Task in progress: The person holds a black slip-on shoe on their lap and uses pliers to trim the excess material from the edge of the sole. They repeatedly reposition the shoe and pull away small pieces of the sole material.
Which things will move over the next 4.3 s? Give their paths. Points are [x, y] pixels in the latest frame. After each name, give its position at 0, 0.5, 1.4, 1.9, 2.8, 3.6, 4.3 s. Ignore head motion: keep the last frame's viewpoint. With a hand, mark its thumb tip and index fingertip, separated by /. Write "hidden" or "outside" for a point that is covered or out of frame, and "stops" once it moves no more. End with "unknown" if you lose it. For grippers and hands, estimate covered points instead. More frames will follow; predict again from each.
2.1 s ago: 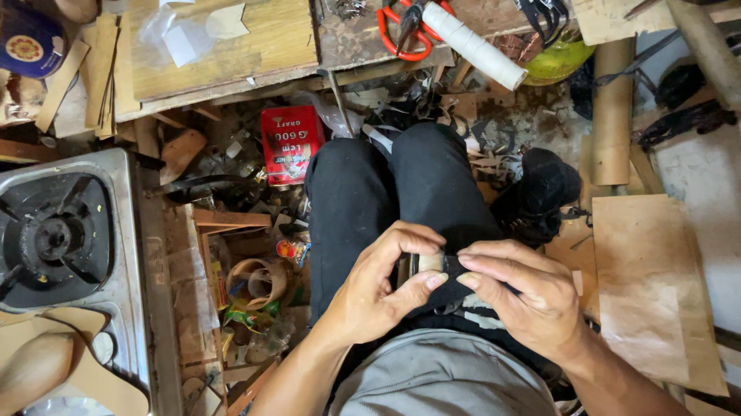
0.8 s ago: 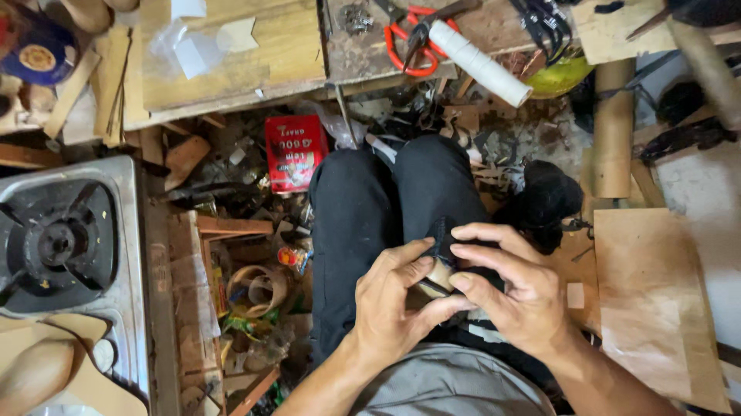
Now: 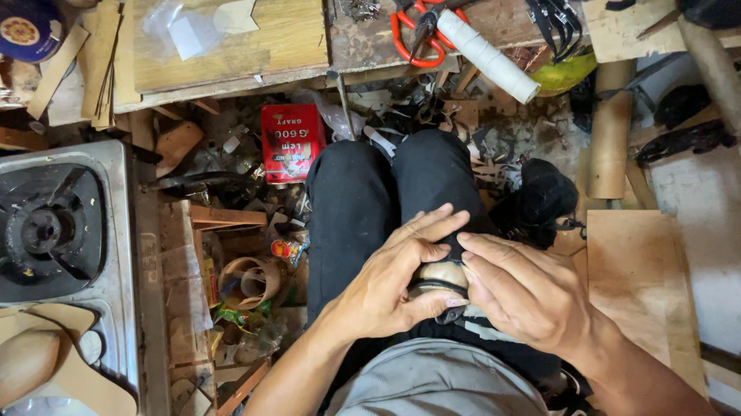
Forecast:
black slip-on shoe on a wooden last: [440, 273] [434, 265] [444, 257] stops
left hand: [455, 305]/[442, 255] [446, 299]/[457, 223] [462, 285]/[462, 218] [453, 286]/[461, 222] [451, 273]/[456, 228] [437, 280]/[458, 231] [443, 274]/[463, 234]

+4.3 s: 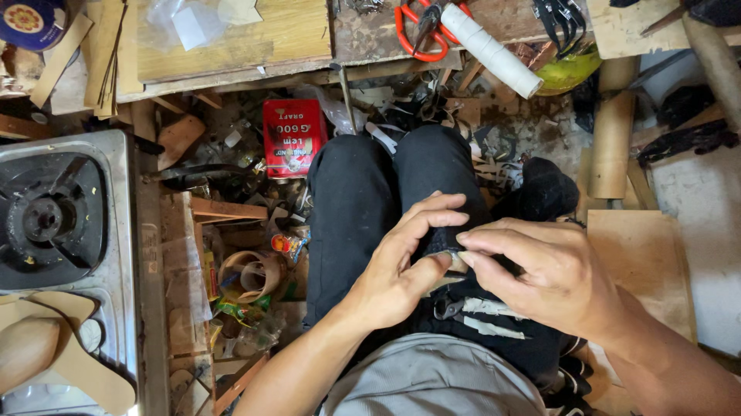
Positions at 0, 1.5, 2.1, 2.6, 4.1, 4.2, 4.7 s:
black slip-on shoe on a wooden last: [445, 250] [453, 258] [435, 269] [413, 327] [397, 321] [399, 352] [380, 270]
pliers with white-wrapped handles: [472, 313] [472, 313] [472, 313] [472, 313] [472, 313] [466, 306] [449, 317]
left hand: [442, 263]/[463, 223] [449, 269]/[464, 216] [445, 302]/[457, 251] [420, 367]/[413, 289] [407, 367]/[395, 261] [405, 392]/[397, 294] [400, 295]/[382, 230]
right hand: [470, 258]/[469, 238] [474, 279]/[485, 281] [462, 295]/[474, 295] [479, 307]/[484, 293] [459, 289]/[448, 268] [448, 314]/[436, 292] [455, 330]/[451, 311]

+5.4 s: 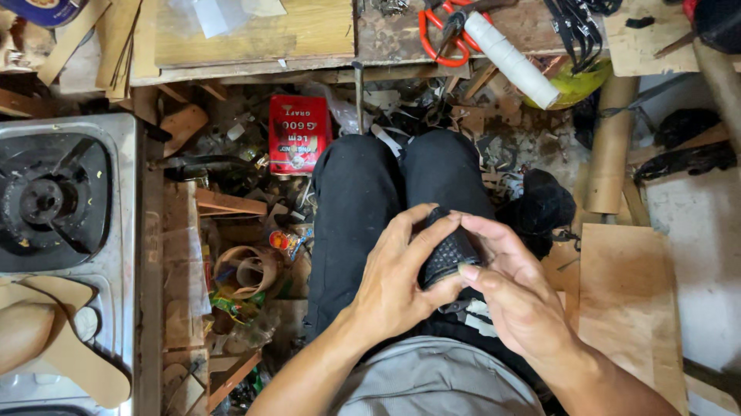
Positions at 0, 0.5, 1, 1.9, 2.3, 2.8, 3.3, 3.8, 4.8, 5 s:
black slip-on shoe on a wooden last: [447, 252] [460, 262] [440, 248] [405, 229] [417, 240] [460, 271] [463, 252] [443, 248] [429, 243] [423, 244]
pliers with white-wrapped handles: [475, 314] [475, 314] [475, 314] [468, 310] [484, 271] [518, 311] [510, 292] [477, 274] [460, 269] [452, 269]
left hand: [460, 284]/[452, 217] [470, 296]/[467, 235] [459, 273]/[451, 218] [413, 206]/[396, 166] [433, 242]/[417, 192] [468, 292]/[468, 242] [470, 272]/[469, 222] [447, 258]/[450, 211] [431, 258]/[441, 212] [422, 257]/[434, 210]
right hand: [471, 274]/[463, 222] [474, 283]/[476, 239] [479, 267]/[468, 231] [485, 328]/[484, 302] [492, 303]/[493, 294] [532, 336]/[517, 326] [489, 299]/[490, 287] [454, 279]/[461, 263] [447, 283]/[449, 261] [438, 280]/[438, 260]

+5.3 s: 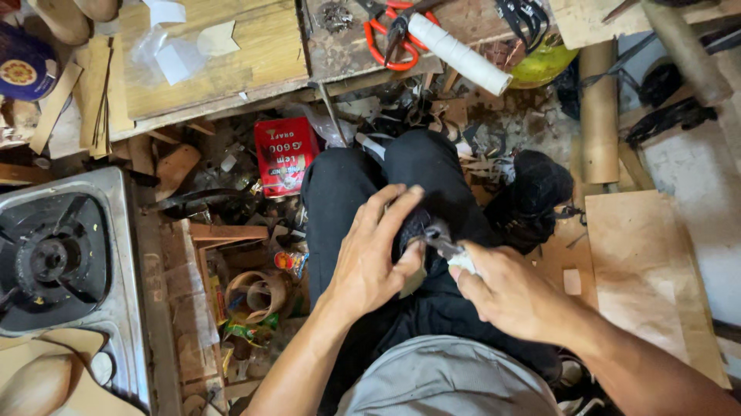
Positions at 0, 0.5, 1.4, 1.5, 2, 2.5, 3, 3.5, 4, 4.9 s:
black slip-on shoe on a wooden last: [413, 240] [392, 297] [386, 258] [388, 257] [382, 255] [424, 355] [421, 310] [396, 206] [378, 202] [379, 199]
pliers with white-wrapped handles: [453, 252] [454, 336] [420, 250] [410, 251] [419, 243] [504, 314] [527, 305] [448, 280] [399, 253] [390, 253]
left hand: [416, 251]/[409, 188] [404, 316]/[367, 259] [390, 259]/[392, 217] [389, 258]/[391, 214] [383, 251]/[377, 200] [411, 401]/[419, 351] [424, 351]/[404, 272] [374, 250]/[363, 209] [351, 251]/[350, 221] [360, 252]/[358, 220]
right hand: [457, 273]/[460, 269] [458, 353]/[451, 324] [420, 267]/[428, 261] [412, 262]/[421, 255] [418, 260]/[422, 252] [483, 339]/[478, 331] [515, 320]/[505, 299] [446, 295]/[432, 290] [401, 265]/[386, 250] [403, 274]/[392, 236]

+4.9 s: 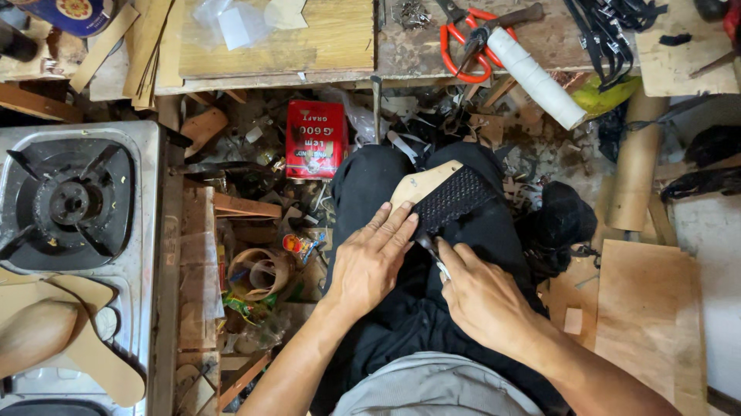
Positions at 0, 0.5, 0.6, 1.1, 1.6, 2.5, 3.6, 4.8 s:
black slip-on shoe on a wooden last: [438, 199] [438, 187] [441, 186] [440, 190] [444, 179] [451, 175] [427, 187] [410, 200]
pliers with white-wrapped handles: [435, 257] [429, 246] [432, 243] [441, 245] [457, 224] [485, 209] [502, 215] [423, 254]
left hand: [405, 249]/[412, 217] [407, 231]/[416, 202] [410, 229]/[422, 201] [410, 228]/[421, 200] [422, 212]/[430, 183] [437, 196]/[442, 166] [403, 222]/[402, 169] [382, 232]/[383, 186]
right hand: [446, 280]/[441, 239] [443, 266]/[441, 230] [445, 264]/[444, 230] [446, 261]/[442, 233] [462, 239]/[460, 215] [486, 219]/[484, 196] [482, 210]/[480, 199] [417, 260]/[425, 260]

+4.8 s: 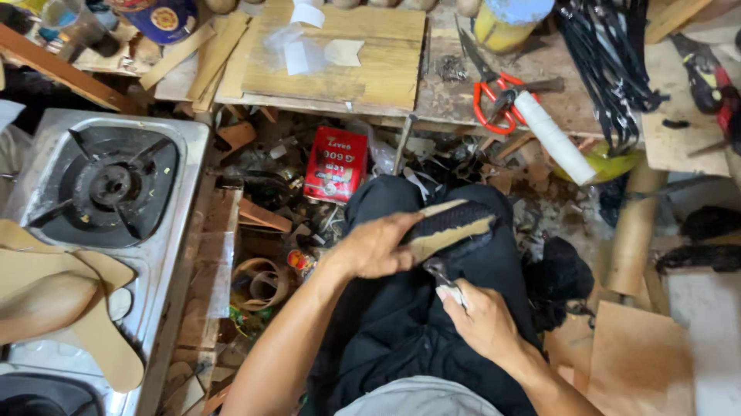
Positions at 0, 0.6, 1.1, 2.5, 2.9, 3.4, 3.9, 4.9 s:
black slip-on shoe on a wooden last: [442, 231] [460, 213] [438, 227] [422, 215] [416, 207] [433, 232] [440, 250] [448, 224]
pliers with white-wrapped handles: [447, 284] [458, 301] [421, 289] hidden [447, 85] [436, 295] [438, 299] [455, 274]
left hand: [412, 257]/[418, 214] [437, 219]/[431, 175] [393, 262]/[399, 232] [391, 254]/[403, 219] [388, 248]/[401, 213] [395, 273]/[412, 241] [397, 289]/[416, 257] [411, 256]/[430, 220]
right hand: [440, 289]/[447, 291] [453, 307]/[447, 303] [422, 301]/[414, 285] [437, 54]/[433, 14] [436, 84]/[432, 36] [439, 307]/[432, 286] [437, 319]/[441, 284] [449, 284]/[445, 266]

